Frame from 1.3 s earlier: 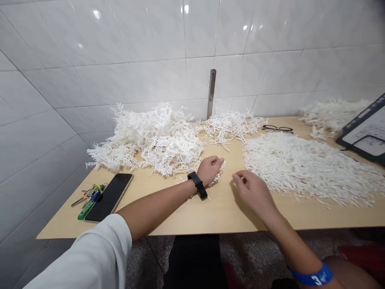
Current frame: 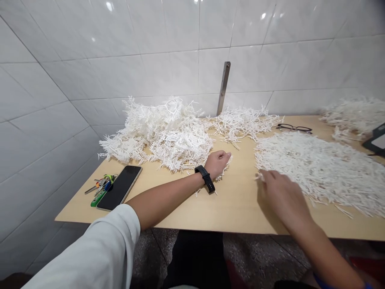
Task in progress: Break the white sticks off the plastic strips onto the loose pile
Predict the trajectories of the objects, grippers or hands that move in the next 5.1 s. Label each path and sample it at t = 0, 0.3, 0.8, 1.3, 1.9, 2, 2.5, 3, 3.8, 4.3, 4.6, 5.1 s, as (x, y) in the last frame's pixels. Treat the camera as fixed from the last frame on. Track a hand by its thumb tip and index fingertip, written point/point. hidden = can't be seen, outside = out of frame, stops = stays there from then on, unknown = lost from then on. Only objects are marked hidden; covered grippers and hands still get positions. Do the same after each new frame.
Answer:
white plastic strip with sticks: (226, 169) (225, 169) (225, 169) (223, 173) (223, 168) (222, 169) (221, 169) (217, 171) (233, 166) (237, 166) (237, 167) (238, 169)
left hand: (230, 153)/(224, 163) (231, 153)/(224, 163) (229, 153)/(223, 163) (228, 151)/(222, 162) (226, 149)/(220, 160) (226, 150)/(220, 161) (224, 149)/(218, 159) (220, 147)/(215, 157) (233, 153)/(229, 154) (239, 163)/(232, 170) (236, 159)/(233, 170) (243, 166)/(242, 172)
right hand: (254, 182)/(252, 185) (221, 174)/(224, 185) (252, 189)/(252, 195) (220, 179)/(225, 189) (225, 175)/(227, 183) (220, 176)/(223, 187) (251, 179)/(245, 177) (227, 188)/(232, 199) (239, 164)/(240, 172) (239, 165)/(237, 170) (233, 167)/(236, 173) (233, 173)/(230, 174)

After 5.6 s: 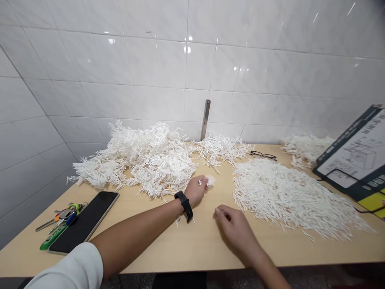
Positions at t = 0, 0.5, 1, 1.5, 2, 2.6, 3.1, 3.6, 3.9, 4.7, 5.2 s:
white plastic strip with sticks: (208, 181) (220, 193) (216, 188) (217, 191) (218, 193) (213, 187) (215, 197) (209, 185) (206, 192) (214, 193) (216, 139)
left hand: (210, 177)/(208, 189) (223, 189)/(216, 202) (219, 183)/(213, 196) (218, 184)/(212, 195) (221, 189)/(215, 200) (217, 183)/(212, 194) (222, 192)/(215, 202) (217, 182)/(214, 192) (216, 170)/(223, 176) (199, 152)/(203, 159) (231, 113)/(225, 117)
right hand: (222, 206)/(220, 212) (216, 195)/(221, 210) (244, 197)/(240, 194) (217, 203)/(223, 218) (221, 194)/(223, 204) (240, 205)/(236, 207) (219, 204)/(228, 221) (244, 208)/(239, 206) (228, 195)/(228, 178) (243, 207)/(237, 209) (240, 209)/(229, 210)

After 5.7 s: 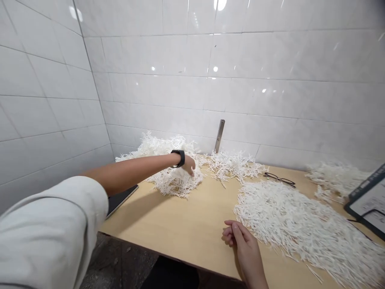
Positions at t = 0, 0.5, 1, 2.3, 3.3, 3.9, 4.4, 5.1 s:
white plastic strip with sticks: hidden hidden hidden (210, 220) (208, 221) (227, 226) (231, 218) (226, 217)
white plastic strip with sticks: hidden hidden hidden (194, 182) (211, 195) stops
left hand: (195, 179)/(196, 171) (191, 135)/(186, 140) (183, 146)/(183, 146) (187, 157)/(183, 161) (214, 184)/(218, 175) (226, 223)/(222, 226) (229, 215)/(223, 217) (234, 220)/(230, 219)
right hand: (233, 225)/(225, 226) (232, 225)/(226, 228) (230, 226)/(225, 228) (222, 217)/(216, 221) (212, 227)/(212, 219) (237, 222)/(242, 213) (226, 221)/(225, 224) (219, 227)/(223, 238)

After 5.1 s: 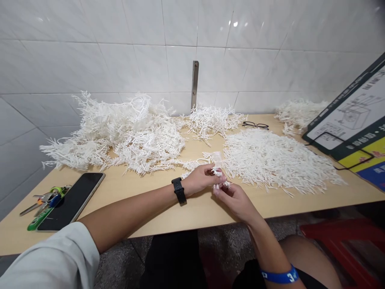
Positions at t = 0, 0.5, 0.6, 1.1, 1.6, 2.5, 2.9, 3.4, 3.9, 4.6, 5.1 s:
white plastic strip with sticks: (219, 177) (215, 174) (215, 174) (209, 164) (214, 164) (216, 173) (218, 173) (205, 162) (212, 168) (208, 163) (209, 165)
left hand: (229, 179)/(222, 177) (224, 170)/(222, 181) (225, 170)/(225, 178) (216, 161)/(215, 180) (215, 164)/(220, 179) (216, 164)/(224, 172) (218, 167)/(226, 172) (206, 153)/(214, 165) (214, 160)/(222, 162) (208, 152)/(215, 159) (210, 158)/(219, 162)
right hand: (214, 189)/(218, 196) (209, 185)/(211, 195) (210, 185)/(210, 195) (203, 207)/(211, 228) (228, 170)/(229, 161) (213, 179)/(220, 194) (216, 178)/(215, 179) (205, 196)/(209, 213) (211, 174)/(211, 177) (227, 186)/(220, 188) (207, 173)/(207, 183)

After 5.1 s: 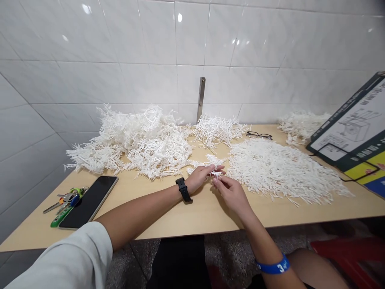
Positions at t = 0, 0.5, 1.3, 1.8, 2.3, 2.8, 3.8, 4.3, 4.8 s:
white plastic strip with sticks: (215, 172) (214, 170) (214, 169) (217, 176) (216, 169) (222, 178) (221, 197) (221, 196) (217, 187)
left hand: (218, 165)/(225, 170) (216, 160)/(223, 168) (217, 162)/(219, 174) (222, 176)/(223, 177) (223, 178)/(217, 178) (223, 180)/(220, 181) (226, 197)/(218, 199) (226, 197)/(218, 199) (223, 188)/(217, 191)
right hand: (214, 179)/(214, 189) (230, 193)/(224, 195) (225, 189)/(220, 190) (220, 180)/(218, 179) (227, 184)/(224, 189) (224, 180)/(228, 187) (229, 203)/(247, 214) (225, 204)/(233, 214) (254, 187)/(246, 175)

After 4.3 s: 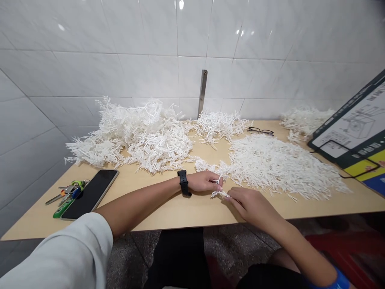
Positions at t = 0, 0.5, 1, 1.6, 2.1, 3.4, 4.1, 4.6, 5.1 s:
white plastic strip with sticks: (220, 190) (217, 181) (216, 183) (218, 189) (215, 172) hidden hidden hidden hidden
white plastic strip with sticks: (208, 165) (208, 165) (208, 165) (208, 165) (208, 165) (203, 160) (206, 162) (212, 162) (212, 164)
left hand: (225, 191)/(217, 193) (223, 182)/(216, 185) (224, 181)/(215, 184) (225, 187)/(217, 192) (222, 172)/(218, 178) (199, 147)/(199, 156) (202, 150)/(202, 156) (217, 164)/(212, 172) (217, 167)/(211, 175)
right hand: (225, 198)/(232, 207) (254, 181)/(246, 170) (222, 191)/(233, 205) (221, 203)/(234, 218) (232, 177)/(230, 174) (228, 178)/(222, 169) (232, 171)/(230, 160) (210, 174)/(213, 182) (217, 177)/(223, 188)

